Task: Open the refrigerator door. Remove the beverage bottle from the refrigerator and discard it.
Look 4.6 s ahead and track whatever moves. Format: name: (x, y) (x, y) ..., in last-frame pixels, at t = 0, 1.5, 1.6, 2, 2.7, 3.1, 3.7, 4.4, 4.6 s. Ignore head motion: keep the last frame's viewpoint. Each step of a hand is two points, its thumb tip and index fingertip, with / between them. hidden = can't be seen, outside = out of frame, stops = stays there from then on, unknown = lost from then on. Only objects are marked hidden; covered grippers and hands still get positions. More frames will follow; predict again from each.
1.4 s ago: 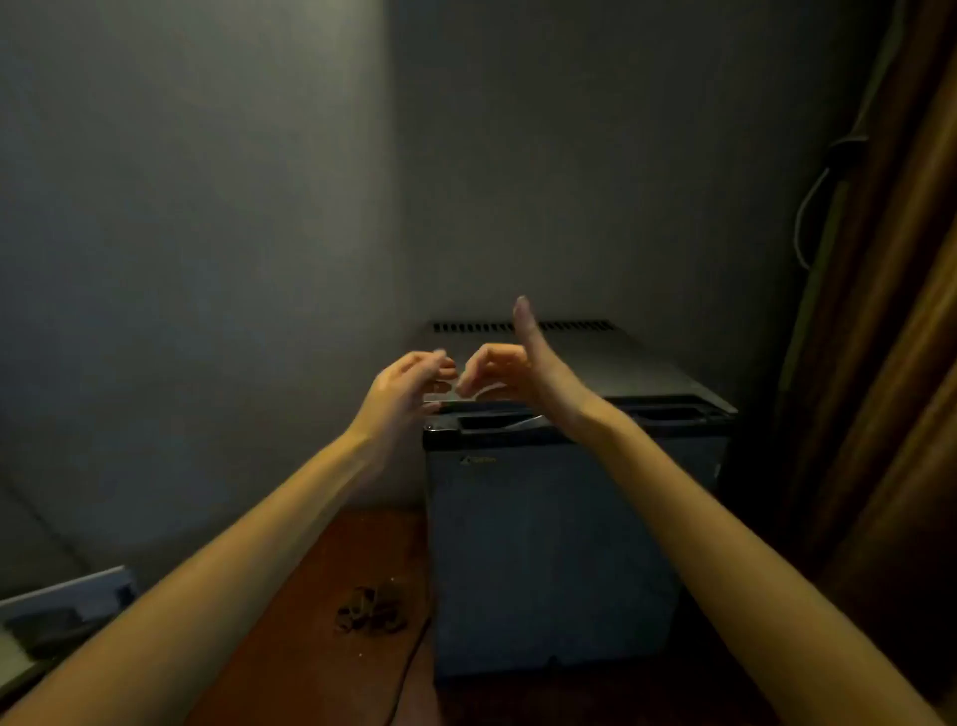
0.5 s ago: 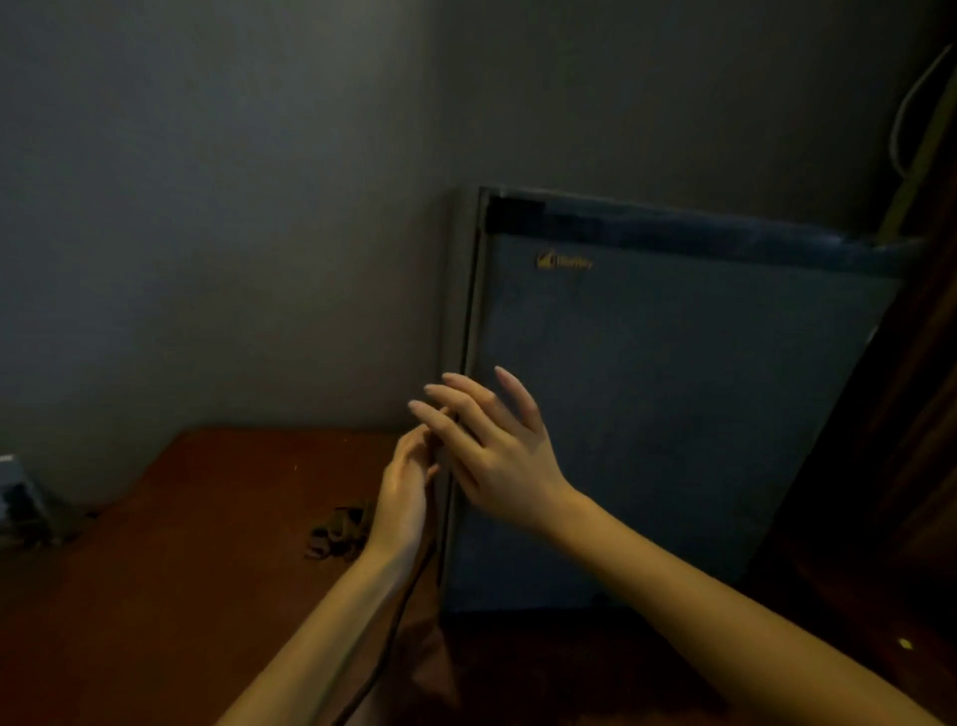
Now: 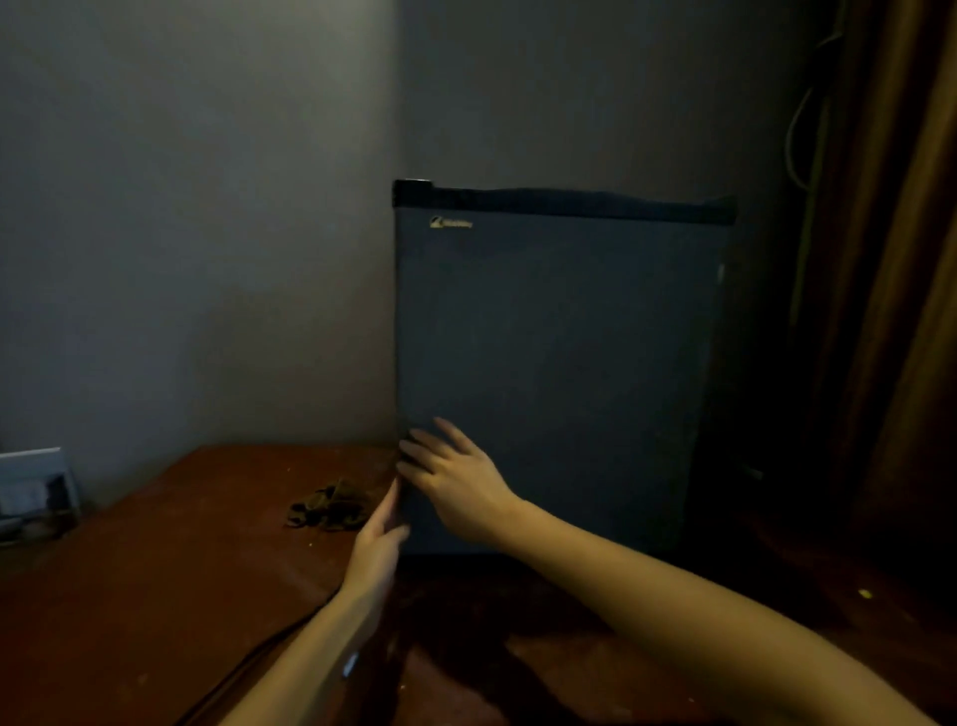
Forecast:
mini fridge door: (556, 374) (553, 368) (553, 369) (559, 366) (603, 388) (636, 397) (783, 472) (912, 467) (956, 466)
green-capped water bottle with blue-green label: hidden hidden hidden hidden (305, 617) (305, 617) (462, 613) (489, 576) (500, 568)
left hand: (405, 530)/(394, 479) (402, 533)/(393, 479) (401, 543)/(389, 486) (385, 597)/(396, 545) (399, 675)/(448, 627) (455, 656)/(470, 585) (490, 649)/(512, 561) (550, 617)/(570, 550) (639, 626)/(666, 544)
right hand: (437, 496)/(405, 460) (393, 475)/(407, 469) (384, 481)/(399, 472) (374, 501)/(379, 479) (426, 598)/(445, 566) (468, 679)/(481, 616) (521, 707)/(541, 656) (706, 654)/(694, 560) (738, 639)/(735, 570)

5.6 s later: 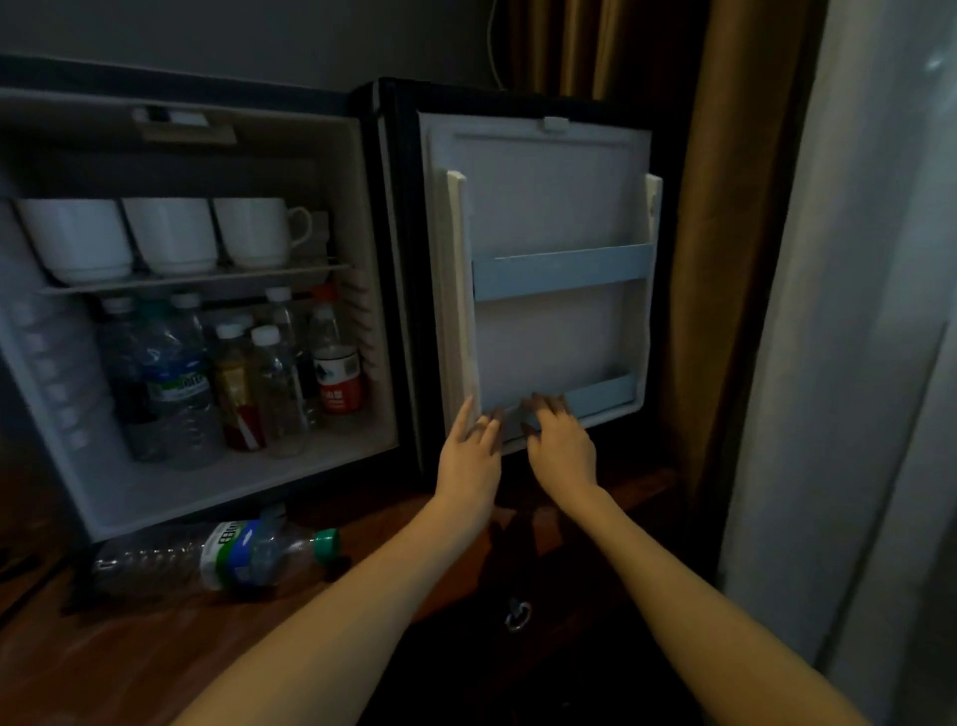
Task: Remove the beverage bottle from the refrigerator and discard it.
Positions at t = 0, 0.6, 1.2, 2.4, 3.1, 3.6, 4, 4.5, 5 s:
mini fridge door: (541, 277) (542, 279) (534, 271) (334, 302) stops
green-capped water bottle with blue-green label: (214, 557) (214, 557) (214, 557) (220, 559) (187, 486) (129, 483) (129, 487) (131, 486) (137, 485)
left hand: (495, 465)/(500, 426) (477, 484)/(495, 425) (472, 459)/(491, 397) (200, 601)/(201, 513) (219, 521)/(173, 482) (176, 481)/(134, 459) (169, 488)/(124, 461) (171, 488)/(123, 462) (186, 522)/(140, 495)
right hand: (532, 427)/(526, 396) (517, 410)/(524, 398) (509, 416)/(524, 399) (211, 586)/(221, 520) (176, 400)/(179, 392) (85, 406)/(94, 370) (250, 376)/(304, 344) (236, 391)/(271, 359) (228, 455)/(274, 418)

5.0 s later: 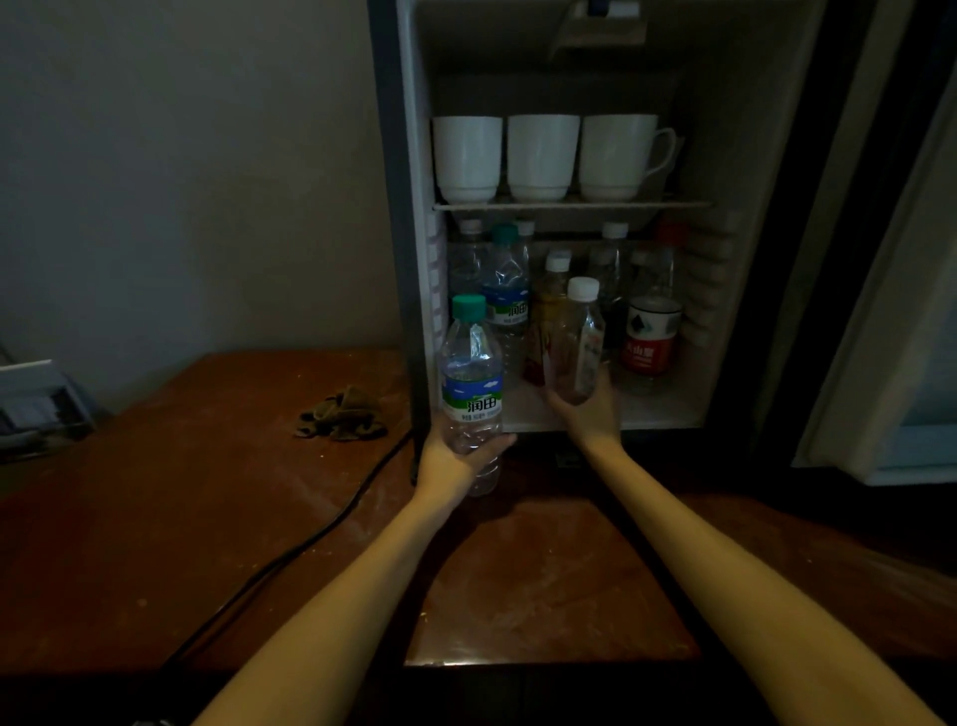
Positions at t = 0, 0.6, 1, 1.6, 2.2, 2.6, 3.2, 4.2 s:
green-capped water bottle with blue-green label: (473, 397) (459, 418) (296, 462) outside hidden outside outside outside
small clear bottle with white cap: (576, 347) (565, 412) (433, 435) outside outside outside outside hidden
left hand: (511, 444)/(476, 406) (508, 489)/(463, 457) (364, 533)/(314, 501) outside unknown
right hand: (539, 389)/(578, 363) (518, 456)/(532, 438) (387, 496)/(404, 454) outside outside outside outside outside

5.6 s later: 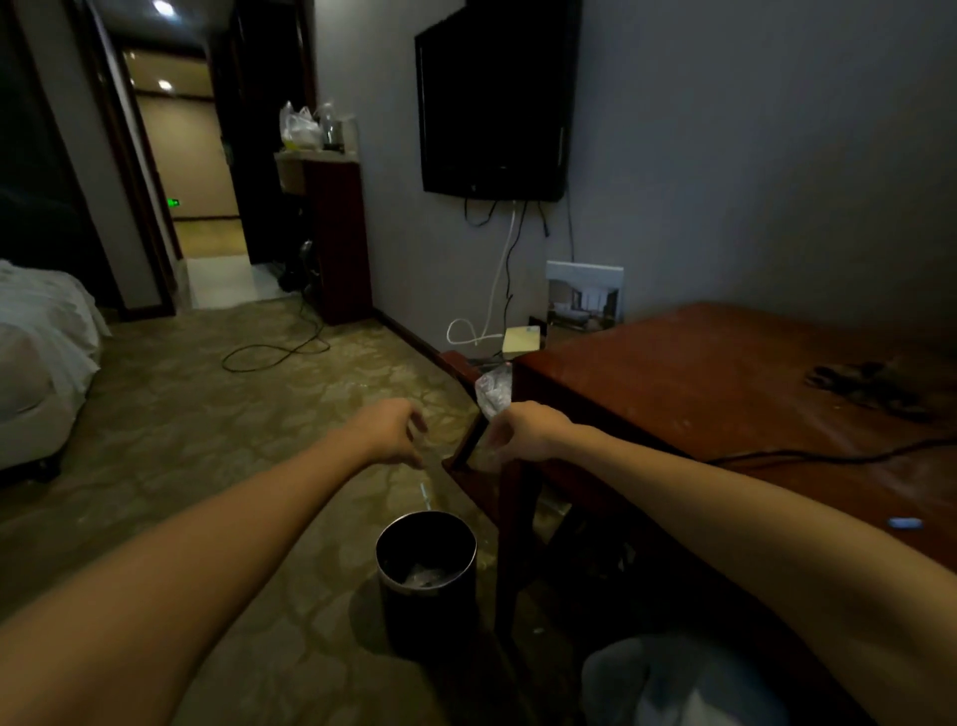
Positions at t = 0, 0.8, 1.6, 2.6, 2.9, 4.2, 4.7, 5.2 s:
left hand: (426, 468)/(423, 431) (833, 432)/(836, 379) outside outside outside outside outside outside
right hand: (492, 459)/(488, 448) (891, 410)/(889, 396) outside outside outside outside outside outside

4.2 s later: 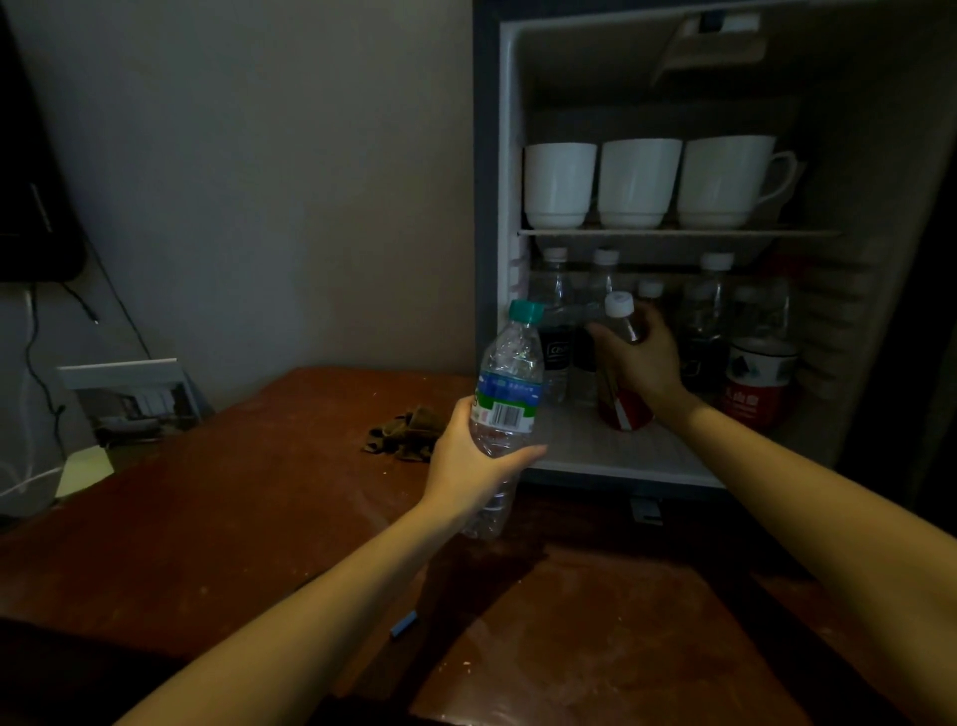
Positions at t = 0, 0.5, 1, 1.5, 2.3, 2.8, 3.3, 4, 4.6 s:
green-capped water bottle with blue-green label: (504, 416) (498, 423) (485, 421) (475, 432) (372, 429) (119, 481) outside outside outside
tea bottle with yellow-red label: (624, 367) (602, 387) (599, 388) (598, 387) (558, 400) (319, 412) outside outside outside
left hand: (545, 449)/(501, 401) (539, 457)/(494, 409) (526, 455)/(481, 405) (513, 454)/(472, 417) (404, 488)/(348, 454) (122, 556)/(43, 522) outside outside outside
right hand: (592, 331)/(616, 303) (599, 326)/(613, 312) (583, 348)/(627, 324) (559, 418)/(608, 379) (513, 470)/(568, 423) (291, 501)/(363, 416) outside outside outside

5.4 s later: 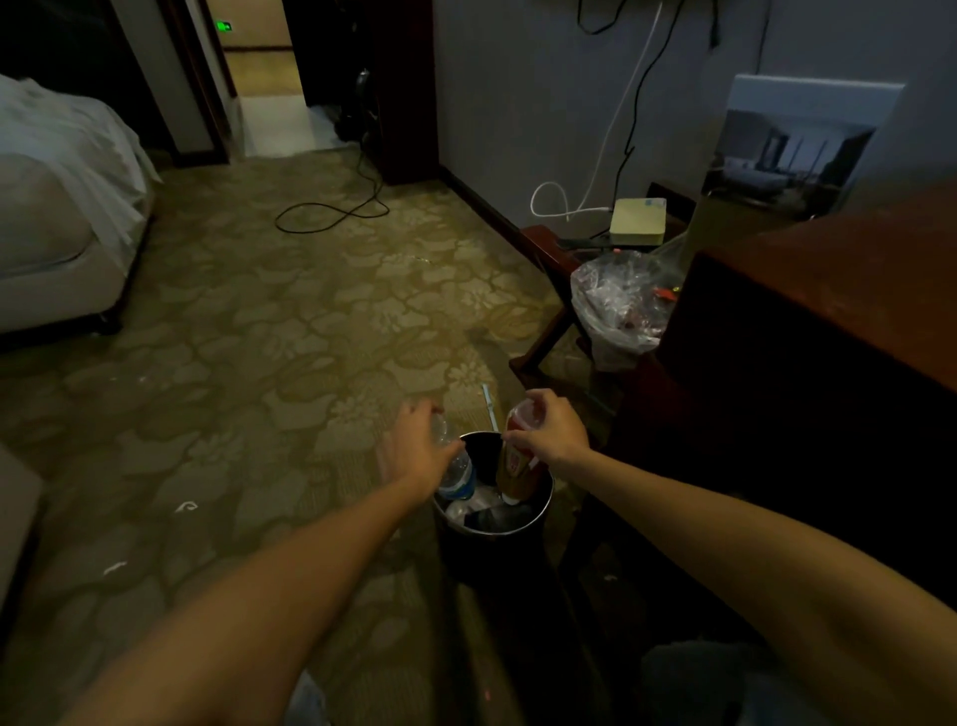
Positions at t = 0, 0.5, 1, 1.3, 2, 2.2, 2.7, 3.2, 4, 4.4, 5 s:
green-capped water bottle with blue-green label: (452, 464) (452, 463) (483, 459) (491, 500) (491, 500) (491, 500) (491, 500) (491, 500) hidden hidden hidden
tea bottle with yellow-red label: (520, 458) (494, 503) hidden hidden hidden hidden hidden hidden hidden hidden hidden
left hand: (462, 436)/(440, 406) (460, 441)/(441, 408) (485, 436)/(455, 395) (460, 466)/(449, 421) (463, 460)/(458, 406) (471, 484)/(463, 429) (462, 592)/(466, 474) (622, 530)/(622, 398) unknown
right hand: (501, 436)/(530, 394) (519, 446)/(529, 423) (544, 455)/(546, 446) (552, 458)/(552, 449) (554, 451)/(557, 428) (582, 465)/(574, 438) (735, 613)/(675, 547) outside unknown

